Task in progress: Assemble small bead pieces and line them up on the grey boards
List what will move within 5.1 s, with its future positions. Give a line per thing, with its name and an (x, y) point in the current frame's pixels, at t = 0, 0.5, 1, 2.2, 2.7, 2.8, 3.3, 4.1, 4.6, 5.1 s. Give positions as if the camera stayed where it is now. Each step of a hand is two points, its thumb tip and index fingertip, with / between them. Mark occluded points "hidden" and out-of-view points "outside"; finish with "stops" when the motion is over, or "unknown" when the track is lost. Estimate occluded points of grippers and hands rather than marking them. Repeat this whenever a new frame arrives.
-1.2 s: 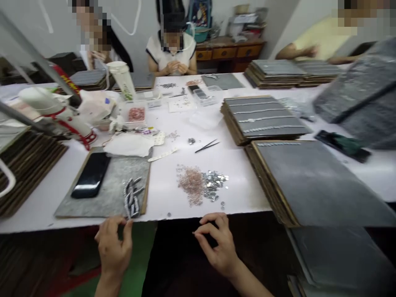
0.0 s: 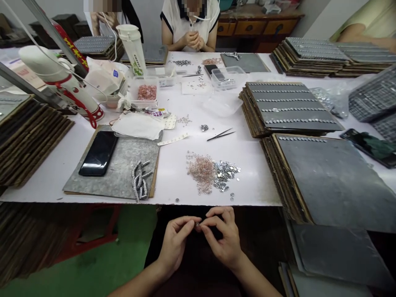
small silver bead piece: (197, 225) (199, 221) (197, 223) (204, 223) (204, 223) (204, 225) (191, 217) hidden hidden hidden
tiny translucent pink bead piece: (200, 224) (201, 220) (201, 223) (221, 216) (225, 201) (221, 200) (197, 197) (189, 130) hidden hidden
left hand: (195, 221)/(198, 219) (196, 222)/(199, 218) (195, 219)/(198, 216) (203, 223)/(203, 216) (202, 224)/(202, 218) (202, 225)/(203, 220) (189, 219)/(190, 215) (181, 209)/(187, 208) (188, 202)/(193, 195) (193, 205)/(199, 198)
right hand: (206, 223)/(202, 227) (206, 219)/(203, 221) (206, 222)/(203, 223) (225, 215)/(223, 214) (229, 208)/(224, 203) (222, 214)/(216, 204) (200, 192)/(199, 194) (190, 132)/(189, 130) (213, 204)/(209, 191) (203, 209)/(202, 191)

